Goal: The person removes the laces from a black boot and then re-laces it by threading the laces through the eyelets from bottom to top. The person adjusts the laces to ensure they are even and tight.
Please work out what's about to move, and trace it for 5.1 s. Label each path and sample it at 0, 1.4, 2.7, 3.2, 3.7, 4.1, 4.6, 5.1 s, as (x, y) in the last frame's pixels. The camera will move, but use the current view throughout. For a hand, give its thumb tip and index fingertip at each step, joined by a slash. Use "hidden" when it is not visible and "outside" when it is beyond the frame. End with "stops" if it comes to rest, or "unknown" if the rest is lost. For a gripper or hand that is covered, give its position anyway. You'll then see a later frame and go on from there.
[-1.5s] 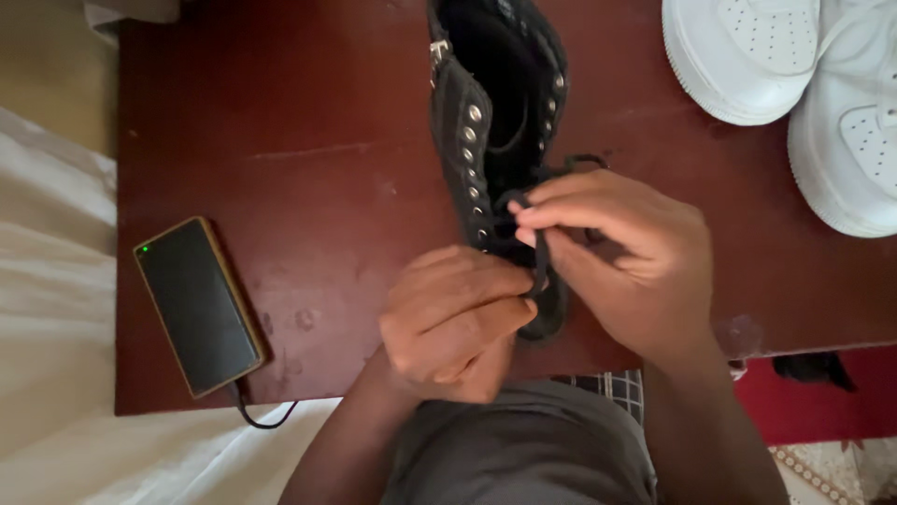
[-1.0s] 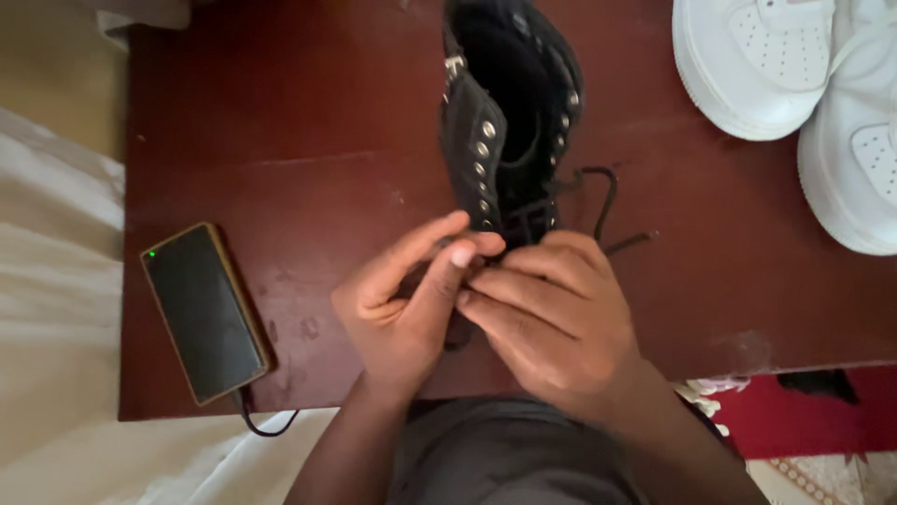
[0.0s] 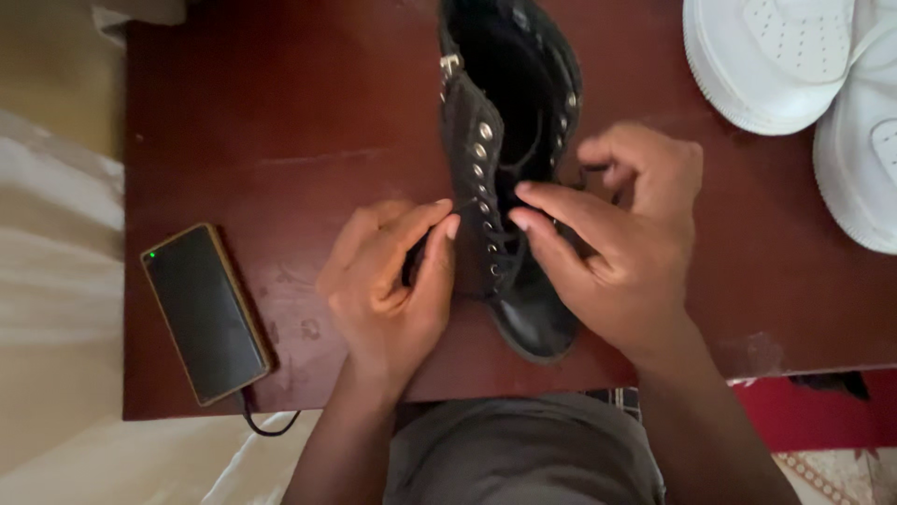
black shoelace: (507, 233) (498, 235) (497, 235) (504, 235) (550, 205) (510, 232) (548, 208) (507, 231)
left hand: (452, 219)/(441, 200) (478, 219)/(471, 197) (472, 231)/(470, 203) (514, 189)/(476, 184) (487, 187)/(479, 189) (484, 189)/(479, 188) stops
right hand: (517, 215)/(528, 192) (500, 218)/(508, 198) (513, 203)/(521, 181) (512, 185)/(524, 192) (628, 175)/(636, 166) (512, 207)/(510, 190) (618, 181)/(635, 162) (520, 199)/(521, 205)

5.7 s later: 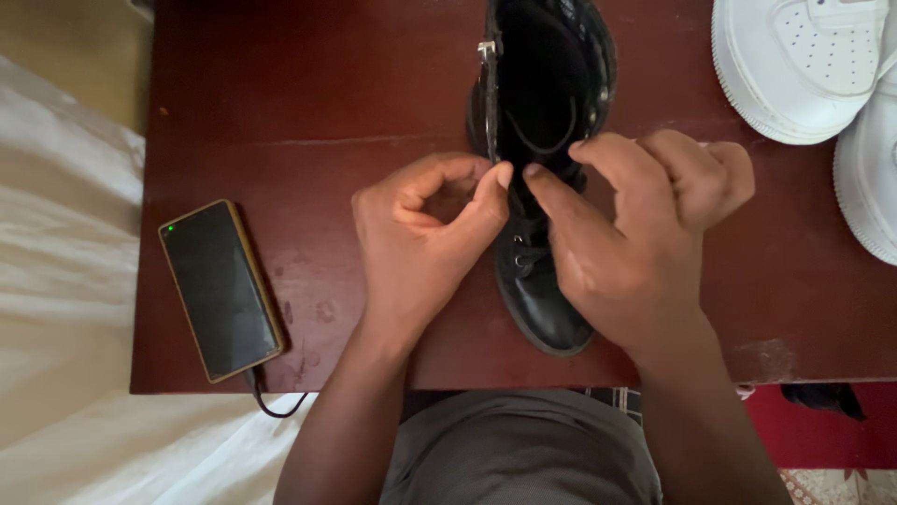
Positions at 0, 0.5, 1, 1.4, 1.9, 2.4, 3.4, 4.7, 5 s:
black lace-up boot: (540, 168) (544, 170) (548, 164) (555, 166) (555, 166) (555, 166) (551, 146) (549, 157) (548, 158)
black shoelace: (533, 213) (552, 209) (576, 200) (612, 203) (584, 168) (573, 194) (613, 223) (596, 228) (596, 228)
left hand: (504, 173)/(496, 175) (511, 173)/(499, 172) (532, 182)/(512, 179) (557, 202)/(563, 175) (497, 176)/(478, 151) (484, 214)/(464, 172) (556, 174)/(574, 150) (572, 164)/(567, 159) (561, 153)/(566, 148)
right hand: (552, 182)/(534, 178) (570, 169)/(590, 166) (603, 194)/(635, 178) (680, 184)/(694, 181) (810, 153)/(805, 120) (788, 130)/(812, 112) (622, 165)/(631, 137) (601, 164)/(599, 144) (597, 166)/(600, 140)

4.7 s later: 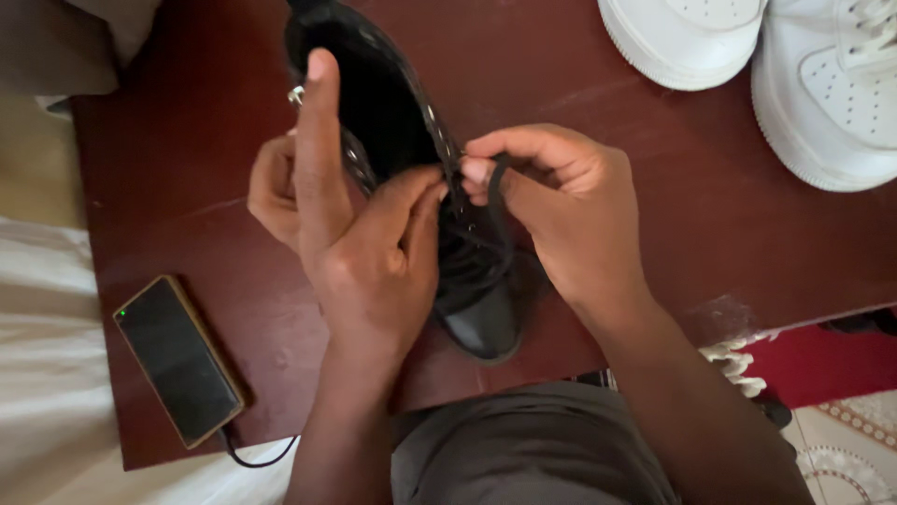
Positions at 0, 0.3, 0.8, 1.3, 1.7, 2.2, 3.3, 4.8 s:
black shoelace: (493, 231) (491, 233) (474, 238) (445, 225) (429, 224) (418, 227) (415, 221) (396, 208)
left hand: (444, 179)/(432, 178) (428, 173)/(425, 168) (427, 183)/(426, 183) (385, 214)/(378, 205) (333, 225)/(331, 214) (360, 216)/(337, 217) (300, 239)/(317, 230) (311, 222)/(294, 216)
right hand: (480, 170)/(474, 151) (474, 173)/(470, 148) (455, 211)/(473, 132) (456, 211)/(474, 149) (455, 211)/(475, 148) (457, 209)/(476, 149) (456, 204)/(472, 148) (456, 205)/(468, 157)

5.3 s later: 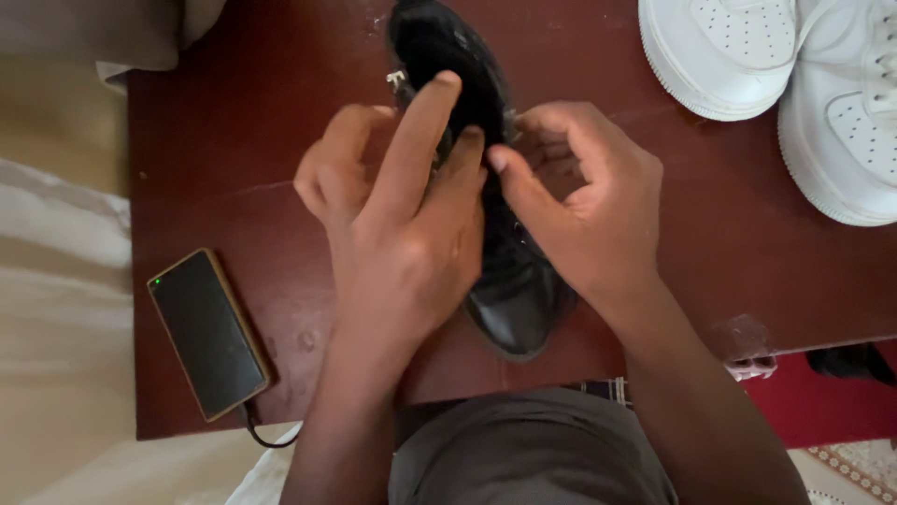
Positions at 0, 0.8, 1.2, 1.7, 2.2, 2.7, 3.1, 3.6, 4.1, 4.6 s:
black shoelace: (502, 231) (502, 231) (502, 231) (490, 212) (486, 222) (488, 223) (499, 227) (512, 190) (501, 213) (496, 230)
left hand: (483, 175)/(473, 138) (485, 163)/(469, 139) (472, 164)/(468, 142) (468, 218)/(454, 202) (452, 228)/(441, 211) (434, 224)/(422, 205) (454, 267)/(479, 235) (479, 290)/(496, 268) (474, 282)/(477, 274) (406, 226)/(398, 203)
right hand: (501, 152)/(524, 126) (520, 147)/(528, 140) (528, 167)/(537, 145) (524, 257)/(537, 240) (504, 281)/(513, 261) (489, 306)/(497, 284) (476, 298)/(489, 262) (680, 178)/(694, 156) (603, 211)/(608, 174) (621, 306)/(616, 286)

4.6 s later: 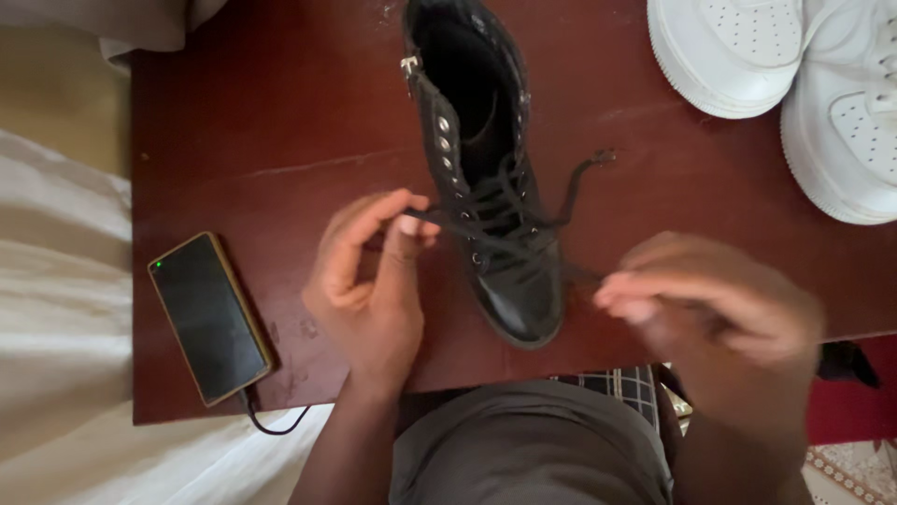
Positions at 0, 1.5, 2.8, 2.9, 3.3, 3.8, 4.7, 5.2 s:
black lace-up boot: (485, 168) (481, 171) (470, 177) (467, 175) (460, 176) (457, 178) (461, 176) (469, 175)
black shoelace: (505, 227) (463, 212) (437, 225) (432, 227) (445, 224) (462, 230) (469, 220) (469, 220)
left hand: (410, 222)/(402, 198) (440, 201)/(427, 182) (429, 207)/(417, 195) (428, 209)/(415, 193) (433, 204)/(423, 186) (459, 214)/(421, 178) (464, 205)/(427, 185) (393, 188)/(385, 144)
right hand: (626, 306)/(622, 286) (500, 188)/(488, 174) (483, 213)/(480, 190) (483, 209)/(482, 185) (473, 191)/(474, 179) (473, 187)/(480, 178) (484, 180)/(503, 185) (501, 175)/(513, 136)

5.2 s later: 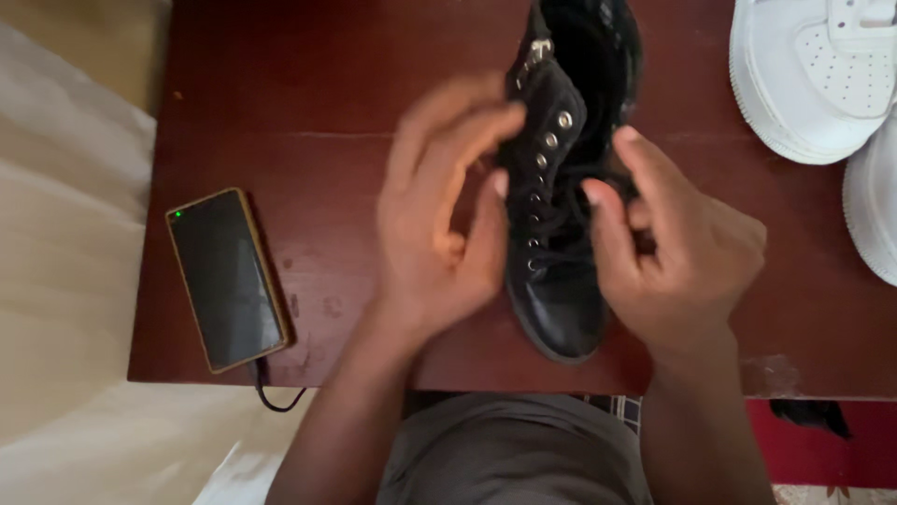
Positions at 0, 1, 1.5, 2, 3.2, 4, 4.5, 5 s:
black lace-up boot: (563, 171) (586, 151) (595, 155) (588, 155) (554, 175) (539, 175) (558, 163) (561, 174)
black shoelace: (569, 217) (636, 187) (649, 175) (639, 184) (572, 205) (571, 212) (569, 197) (562, 206)
left hand: (499, 168)/(515, 119) (583, 159)/(606, 118) (580, 169)/(602, 132) (570, 176)/(590, 155) (552, 188)/(572, 148) (635, 320)/(509, 209) (582, 320)/(510, 219) (596, 330)/(550, 283)
right hand: (596, 177)/(629, 139) (668, 162)/(692, 124) (733, 125)/(731, 111) (691, 133)/(700, 142) (577, 232)/(608, 219) (609, 231)/(608, 221) (589, 255)/(578, 229) (592, 236)/(572, 226)

